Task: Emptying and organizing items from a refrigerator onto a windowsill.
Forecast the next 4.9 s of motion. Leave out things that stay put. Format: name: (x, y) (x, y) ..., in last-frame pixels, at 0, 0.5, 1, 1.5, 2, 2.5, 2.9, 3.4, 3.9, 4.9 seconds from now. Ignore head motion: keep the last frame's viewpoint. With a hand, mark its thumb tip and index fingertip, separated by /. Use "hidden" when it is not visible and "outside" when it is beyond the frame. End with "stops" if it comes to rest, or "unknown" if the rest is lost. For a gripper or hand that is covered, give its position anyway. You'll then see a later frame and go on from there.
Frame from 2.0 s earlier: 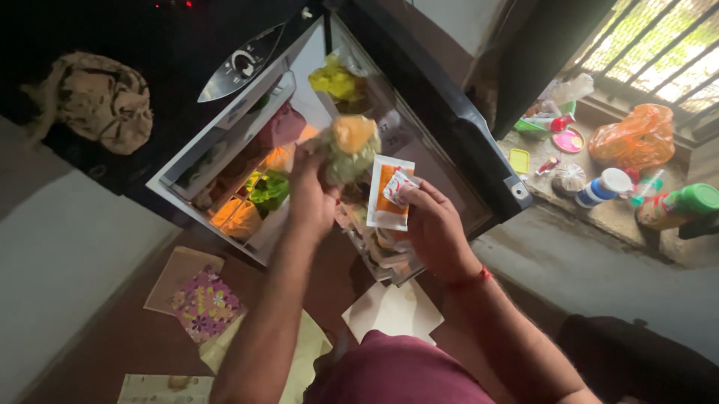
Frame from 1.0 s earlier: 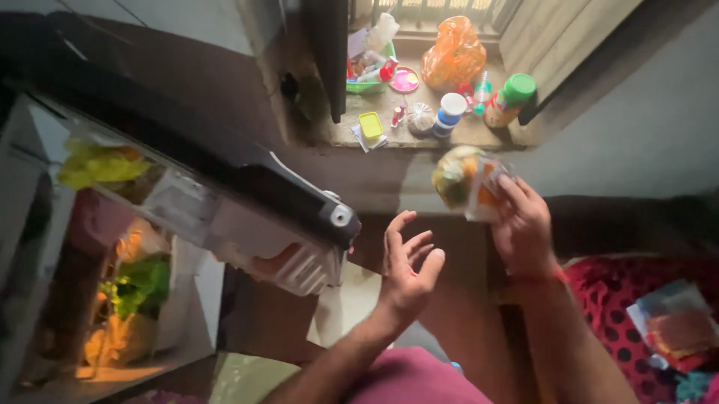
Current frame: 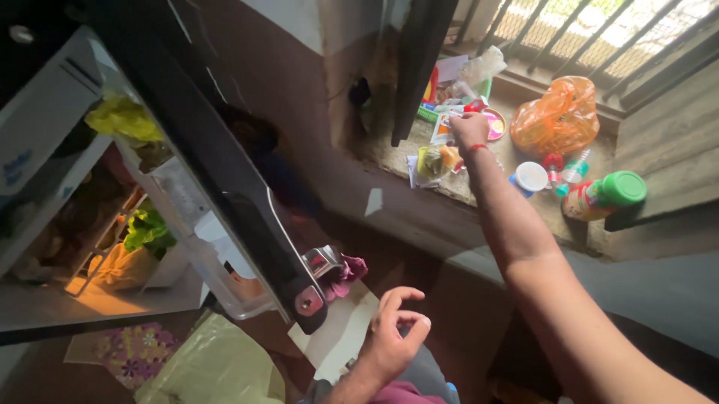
yellow plastic bag: (124, 119) (124, 119) (124, 119) (166, 106) (183, 111) (115, 120) (113, 203) (481, 363) (435, 158) (487, 243)
left hand: (424, 320)/(418, 294) (378, 377)/(386, 352) (148, 182)/(146, 179) (180, 105)/(145, 74) (169, 95)/(155, 75) (82, 88)/(74, 79) (52, 178)/(50, 164) (473, 313)/(466, 299) (422, 151)/(413, 150) (470, 236)/(461, 233)
right hand: (451, 114)/(453, 122) (445, 136)/(446, 132) (355, 315)/(351, 304) (338, 340)/(331, 326) (349, 352)/(338, 335) (334, 355)/(322, 337) (319, 353)/(314, 344) (378, 374)/(375, 361) (478, 379)/(476, 365) (497, 207)/(525, 194)

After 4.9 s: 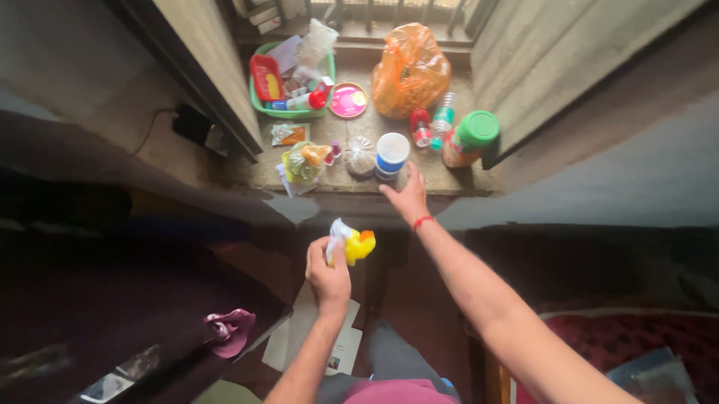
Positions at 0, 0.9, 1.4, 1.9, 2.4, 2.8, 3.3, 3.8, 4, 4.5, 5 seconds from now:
yellow plastic bag: (355, 244) (392, 174) (396, 157) stops
blue bottle with white cap: (391, 156) (375, 117) stops
left hand: (337, 243)/(330, 242) (382, 174)/(374, 174) (395, 205)/(377, 180) (317, 378)/(313, 368) (3, 340)/(5, 332) (23, 275)/outside (14, 258)/(21, 241) outside outside outside outside
right hand: (383, 187)/(406, 164) (413, 198)/(433, 178) (417, 216)/(426, 199) (333, 293)/(333, 292) outside outside/(197, 402) (235, 401)/(229, 384) (239, 399)/(236, 382) (244, 398)/(238, 383) outside outside

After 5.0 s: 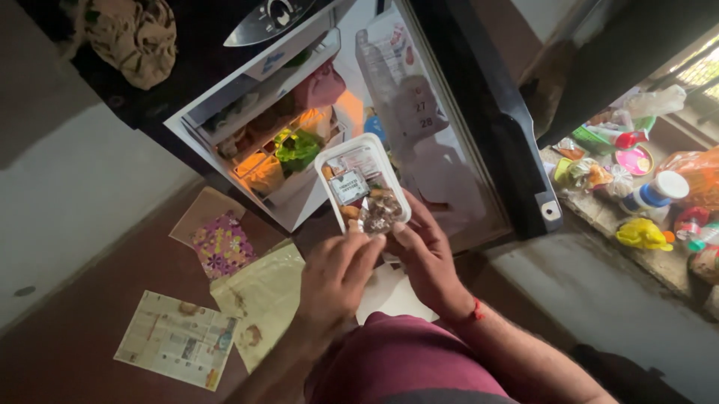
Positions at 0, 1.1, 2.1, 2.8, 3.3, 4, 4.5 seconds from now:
small white tray of packets: (363, 187) (676, 292) (655, 298) (645, 258) (669, 259) stops
left hand: (368, 263)/(380, 235) (570, 391)/(611, 391) (611, 397)/(633, 392) (603, 374)/(615, 367) (599, 370)/(627, 348) (529, 327)/(536, 319) (406, 224)/(407, 216)
right hand: (398, 225)/(392, 187) (674, 341)/(681, 316) (644, 319)/(649, 309) (632, 288)/(638, 284) (600, 268)/(601, 261) (504, 274)/(518, 252) (467, 275)/(472, 263)

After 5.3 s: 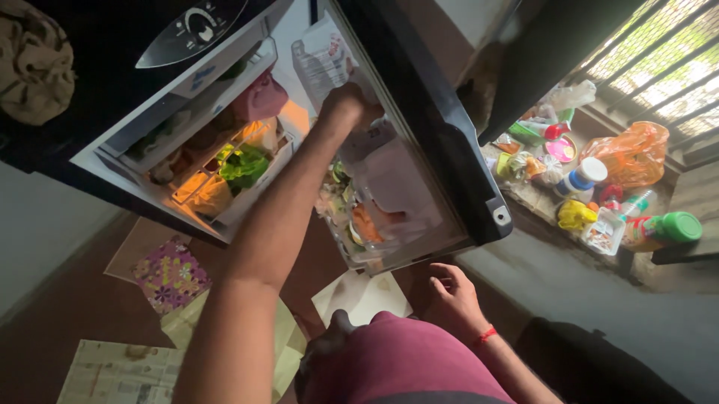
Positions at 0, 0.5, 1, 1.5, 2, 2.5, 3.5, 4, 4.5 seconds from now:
calendar paper sheet: (335, 74) (335, 79) (339, 79) (326, 90) (261, 163) (294, 251) (342, 289) stops
left hand: (384, 110)/(358, 109) (381, 116)/(371, 124) (377, 119)/(368, 128) (310, 75)/(314, 83) (224, 190)/(236, 175) (324, 262)/(323, 257) (344, 143)/(332, 122) (346, 155)/(339, 137) (346, 144)/(339, 130)
right hand: (432, 279)/(432, 265) (428, 277)/(426, 266) (429, 281)/(428, 268) (428, 279)/(426, 267) (402, 293)/(399, 282) (328, 307)/(325, 267) (396, 307)/(375, 284) stops

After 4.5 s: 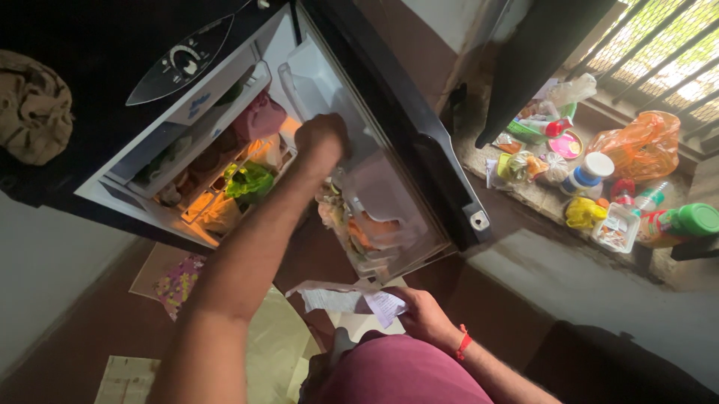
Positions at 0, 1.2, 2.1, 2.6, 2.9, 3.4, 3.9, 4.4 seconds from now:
calendar paper sheet: (348, 301) (533, 267) (540, 279) (583, 204) (599, 163) (597, 158) stops
small silver square packet: hidden (486, 324) (525, 286) (568, 213) (585, 174) (589, 162) stops
left hand: (344, 156)/(338, 142) (499, 317)/(501, 327) (535, 285)/(524, 215) (535, 277)/(525, 223) (506, 312)/(499, 279) (443, 319)/(439, 303) (338, 278)/(335, 268) (350, 204)/(331, 178)
right hand: (402, 315)/(382, 292) (550, 318)/(553, 302) (567, 282)/(550, 262) (592, 212)/(596, 202) (601, 171)/(605, 164) (585, 172)/(611, 150) (415, 274)/(432, 246) (412, 262)/(426, 242)

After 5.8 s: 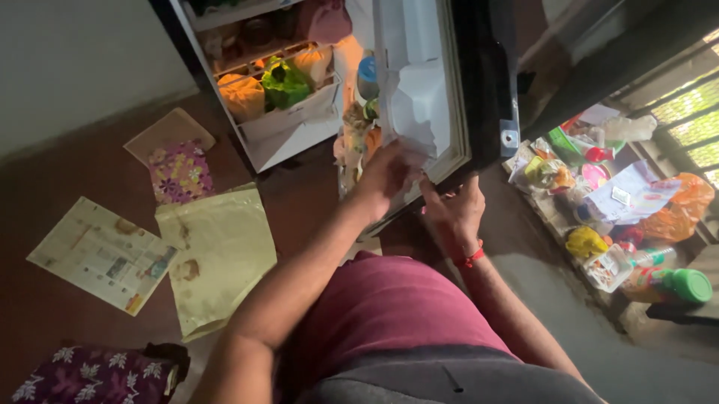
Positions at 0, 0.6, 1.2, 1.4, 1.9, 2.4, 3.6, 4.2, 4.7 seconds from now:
left hand: (394, 143)/(409, 149) (371, 138)/(414, 153) (381, 142)/(415, 159) (374, 126)/(404, 138) (406, 76)/(410, 93) (399, 82)/(410, 89) outside outside outside
right hand: (424, 180)/(451, 170) (425, 180)/(450, 171) (428, 178)/(449, 167) (429, 180)/(451, 167) (437, 188)/(462, 180) (435, 186)/(457, 181) (432, 211)/(450, 202) (428, 215)/(436, 204) (432, 216)/(453, 198)

